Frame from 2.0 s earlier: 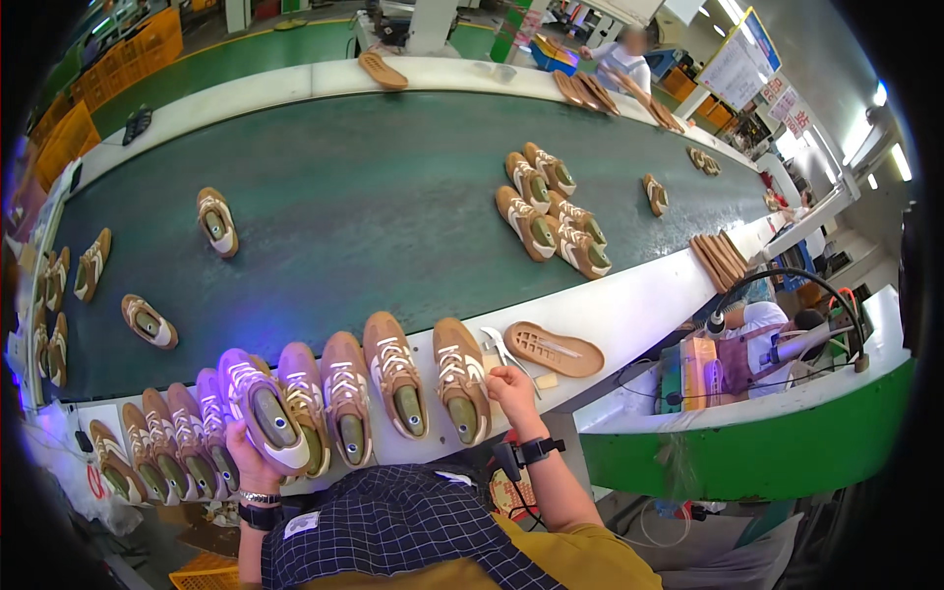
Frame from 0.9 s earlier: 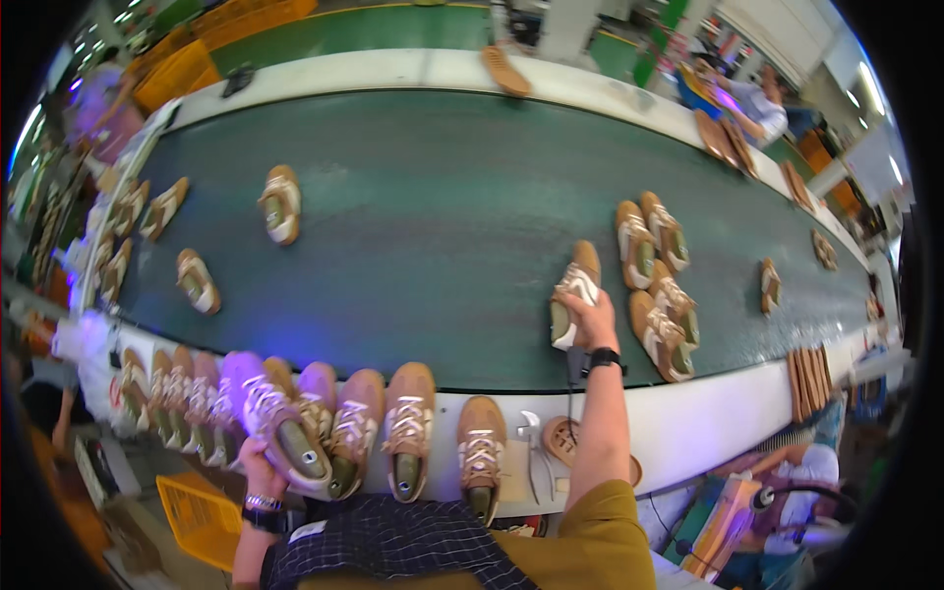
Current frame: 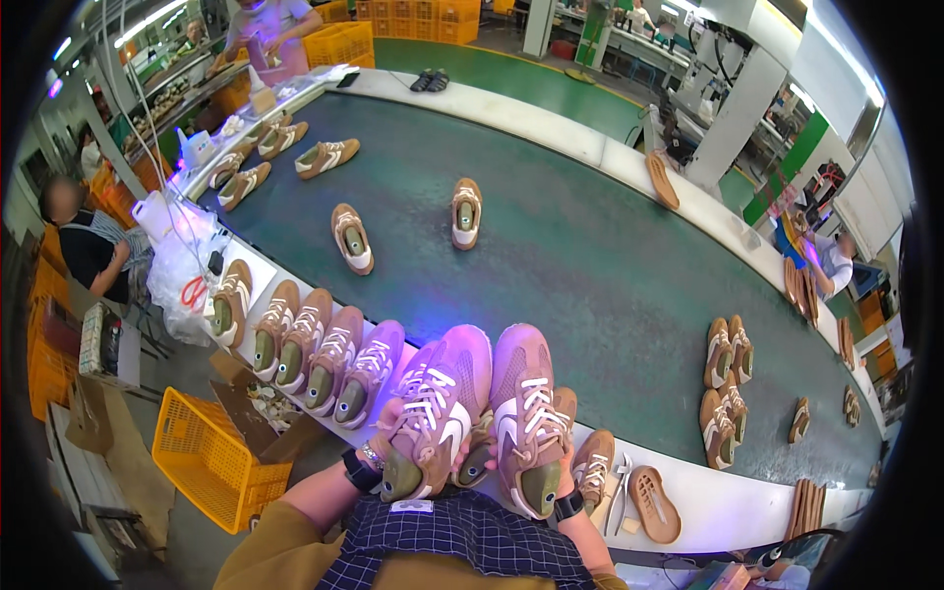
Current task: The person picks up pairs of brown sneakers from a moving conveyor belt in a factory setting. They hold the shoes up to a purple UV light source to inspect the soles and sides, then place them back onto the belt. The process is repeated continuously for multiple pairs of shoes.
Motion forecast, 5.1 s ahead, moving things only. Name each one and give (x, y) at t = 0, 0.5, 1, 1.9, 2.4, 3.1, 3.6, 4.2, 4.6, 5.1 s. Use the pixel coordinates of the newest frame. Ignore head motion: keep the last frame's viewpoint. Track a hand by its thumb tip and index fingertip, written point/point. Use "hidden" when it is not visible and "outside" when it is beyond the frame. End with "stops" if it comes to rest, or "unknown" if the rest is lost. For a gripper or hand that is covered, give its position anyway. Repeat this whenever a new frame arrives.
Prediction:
brown sneaker with white laces: (438, 413) (438, 390) (444, 353) (442, 360) (436, 358) (425, 265) (394, 263) stops
brown sneaker with white laces: (525, 419) (520, 404) (569, 402) (565, 408) (572, 410) (533, 385) (492, 212) stops
brown sneaker with white laces: (715, 429) (715, 429) (715, 429) (715, 429) (715, 429) (715, 429) (715, 429) (694, 420) (685, 417) (587, 361)
left hand: (411, 404)/(465, 414) (404, 382)/(451, 384) (428, 350)/(440, 338) (430, 356)/(444, 347) (429, 357)/(439, 347) (421, 290)/(418, 280) (395, 291)/(398, 290) (472, 350)/(477, 350) (580, 389)/(582, 388) (570, 365)/(574, 364)
right hand: (566, 433)/(505, 421) (555, 419)/(502, 407) (573, 411)/(574, 388) (567, 414)/(566, 397) (564, 417)/(568, 397) (557, 380)/(530, 368) (510, 272)/(507, 274) (694, 434)/(706, 440) (681, 439)/(687, 436) (671, 362)/(673, 353)

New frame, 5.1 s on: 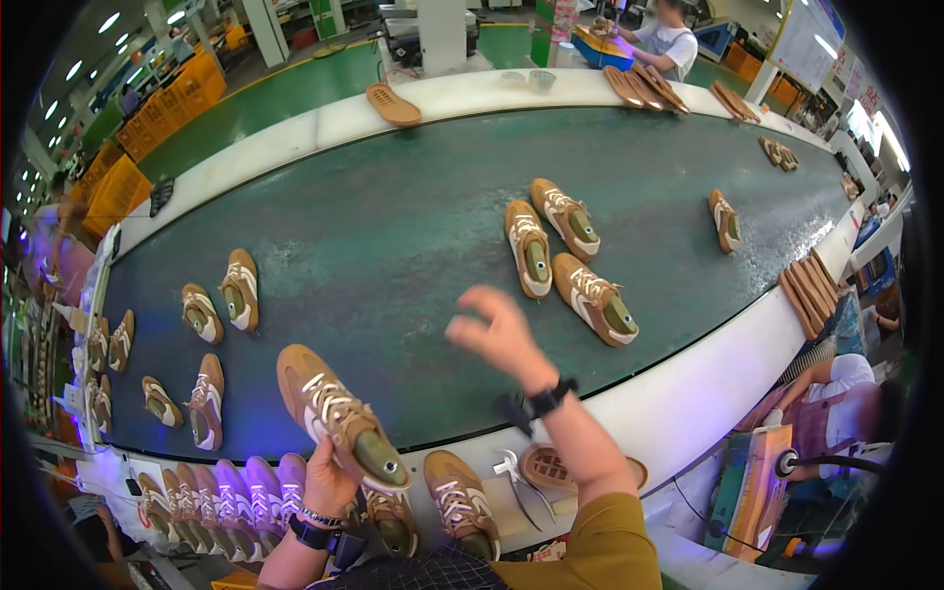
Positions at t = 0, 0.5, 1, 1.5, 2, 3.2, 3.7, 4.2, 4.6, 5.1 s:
brown sneaker with white laces: (341, 417) (307, 471) (271, 516) (250, 520) (248, 511) (230, 504) (232, 484) (235, 482) (236, 478) (239, 473)
brown sneaker with white laces: (528, 248) (508, 271) (399, 425) (276, 516) (258, 512) (283, 495) (316, 485) (318, 482) (319, 486) (319, 477)
left hand: (325, 435)/(351, 413) (285, 477)/(337, 457) (260, 514)/(308, 493) (245, 522)/(277, 498) (242, 511)/(268, 492) (227, 497)/(242, 478) (233, 483)/(238, 464) (234, 481)/(241, 463) (237, 479)/(242, 462) (237, 474)/(246, 459)
right hand: (464, 332)/(470, 311) (514, 301)/(534, 281) (457, 481)/(431, 424) (324, 564)/(310, 489) (306, 563)/(294, 491) (315, 509)/(310, 473) (331, 487)/(336, 461) (331, 484)/(337, 459) (328, 488)/(334, 462) (328, 479)/(333, 458)

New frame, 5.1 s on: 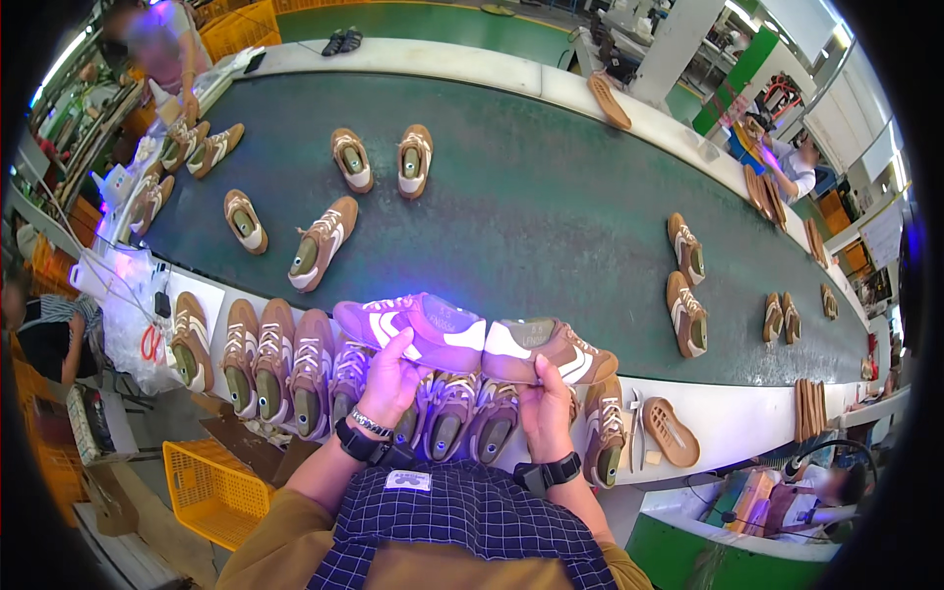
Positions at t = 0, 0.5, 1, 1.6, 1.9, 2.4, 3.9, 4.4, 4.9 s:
brown sneaker with white laces: (410, 330) (412, 331) (412, 334) (409, 331) (416, 334) (339, 242) stops
brown sneaker with white laces: (550, 351) (544, 350) (541, 353) (556, 354) (543, 364) (485, 333) (449, 174) stops
brown sneaker with white laces: (686, 314) (686, 314) (686, 314) (686, 314) (686, 314) (686, 314) (604, 306) (534, 330) (512, 355)
brown sneaker with white laces: (686, 248) (686, 248) (686, 248) (686, 248) (686, 248) (686, 248) (686, 248) (660, 241) (650, 306)
left hand: (408, 330)/(417, 319) (406, 329)/(418, 317) (407, 332)/(420, 320) (408, 335)/(414, 319) (395, 324)/(409, 311) (323, 275)/(330, 272) (557, 316)/(559, 310) (478, 346)/(494, 342) (478, 353)/(518, 349)
right hand: (544, 359)/(540, 343) (540, 358)/(537, 344) (540, 360)/(537, 347) (542, 368)/(546, 346) (543, 376)/(539, 349) (520, 340)/(497, 330) (632, 324)/(610, 311) (650, 265)/(667, 255) (664, 348)/(643, 318)

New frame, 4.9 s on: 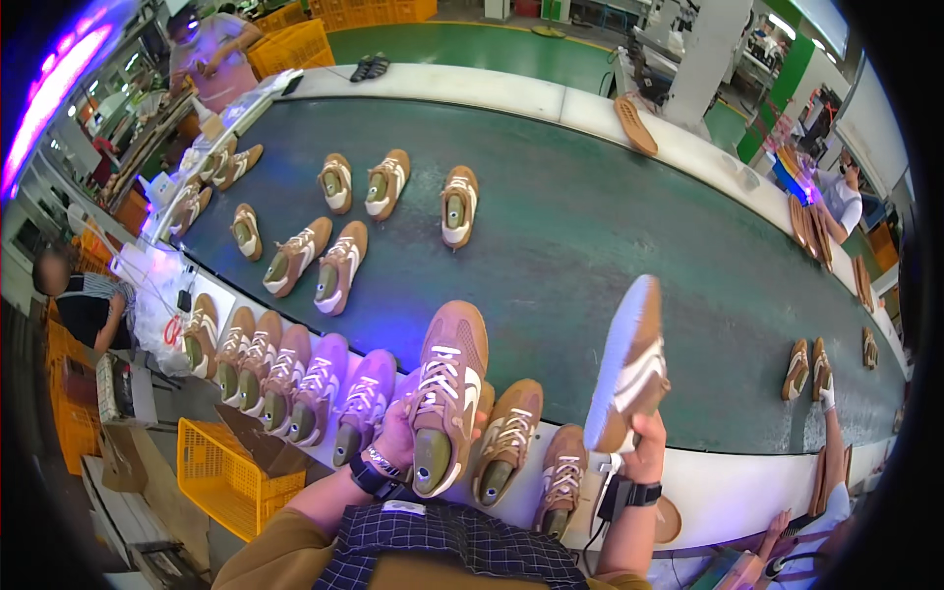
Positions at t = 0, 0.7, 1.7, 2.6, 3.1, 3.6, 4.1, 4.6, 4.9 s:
brown sneaker with white laces: (447, 397) (382, 411) (392, 398) (406, 387) (379, 355) (380, 357) (381, 360) (375, 360) (373, 361)
brown sneaker with white laces: (627, 364) (424, 428) (414, 418) (419, 409) (476, 409) (483, 407) (483, 409) (483, 412) (484, 417)
left hand: (416, 389)/(469, 392) (351, 412)/(394, 424) (350, 395)/(382, 398) (354, 385)/(393, 375) (340, 354)/(359, 333) (353, 358)/(367, 345) stops
right hand: (639, 415)/(628, 376) (454, 491)/(449, 411) (435, 483)/(451, 414) (465, 419)/(450, 384) (502, 417)/(516, 380) (505, 417)/(514, 395) (504, 418)/(511, 398) (498, 422)/(508, 398) (495, 424)/(506, 403)

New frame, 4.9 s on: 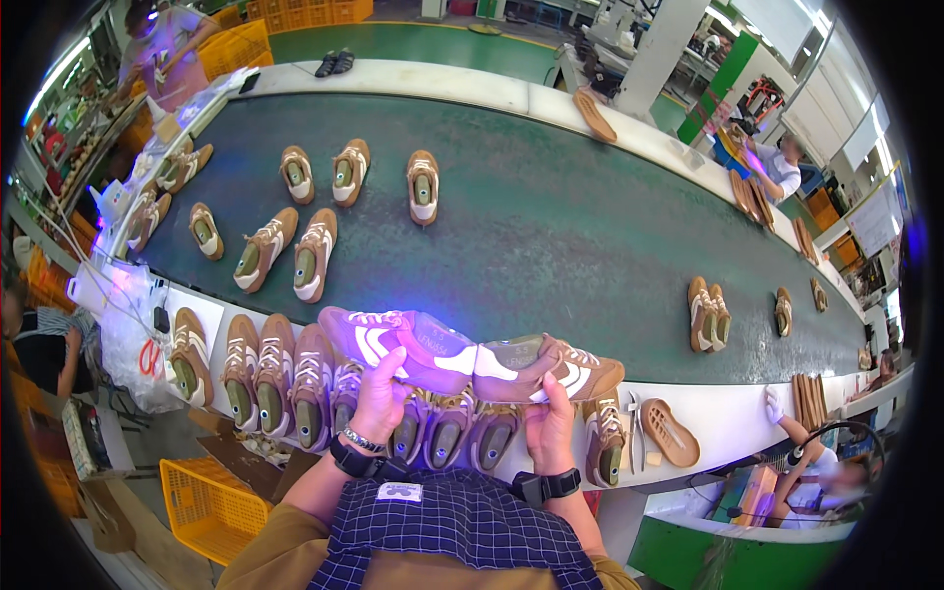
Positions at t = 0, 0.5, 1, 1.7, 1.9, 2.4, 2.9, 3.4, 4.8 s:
brown sneaker with white laces: (398, 350) (411, 371) (431, 389) (425, 394) (428, 392) (442, 387) (479, 395) (437, 391) (405, 346)
brown sneaker with white laces: (547, 370) (570, 385) (659, 420) (638, 425) stops
brown sneaker with white laces: (699, 313) (699, 313) (699, 313) (699, 296) (678, 300) (664, 313) (590, 392) (522, 398) (537, 362)
left hand: (399, 351)/(402, 338) (401, 363)/(421, 348) (418, 384)/(437, 375) (415, 396)/(422, 382) (417, 396)/(423, 384) (433, 400)/(439, 379) (446, 398)/(479, 394) (400, 398)/(451, 390) (401, 345)/(410, 333)
right hand: (551, 377)/(550, 359) (594, 381)/(576, 363) (656, 420)/(648, 416) (681, 318)/(689, 322) (677, 306)/(687, 312) (659, 315)/(651, 308) (607, 393)/(562, 383) (556, 385)/(502, 376) (553, 368)/(541, 354)

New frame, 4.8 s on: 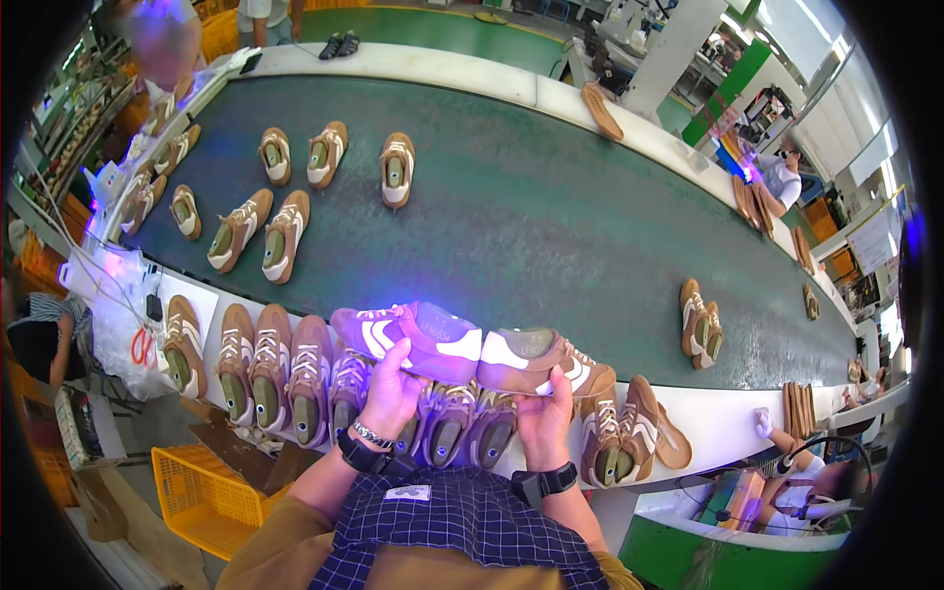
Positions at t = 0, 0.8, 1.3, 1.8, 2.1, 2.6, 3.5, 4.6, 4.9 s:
brown sneaker with white laces: (407, 341) (393, 302) (356, 235) stops
brown sneaker with white laces: (547, 364) (517, 375) (499, 288) (437, 194) stops
brown sneaker with white laces: (692, 316) (692, 316) (692, 316) (692, 316) (678, 306) (673, 314) (653, 328) (513, 381) (504, 370)
brown sneaker with white laces: (607, 387) (607, 387) (607, 387) (607, 387) (607, 387) (607, 387) (615, 392) (445, 423) (439, 394)
left hand: (405, 341)/(413, 329) (369, 295)/(400, 283) (349, 280)/(347, 276) (394, 345)/(397, 340) (442, 380)/(445, 373) (524, 357)/(512, 347) (577, 418)/(574, 404) (399, 409)/(452, 401) (412, 381)/(442, 365)
right hand: (560, 369)/(547, 354) (551, 363)/(524, 345) (532, 280)/(505, 265) (531, 268)/(532, 264) (671, 311)/(679, 310) (679, 321)/(695, 314) (656, 341)/(665, 335) (543, 443)/(529, 366) (526, 418)/(522, 357)

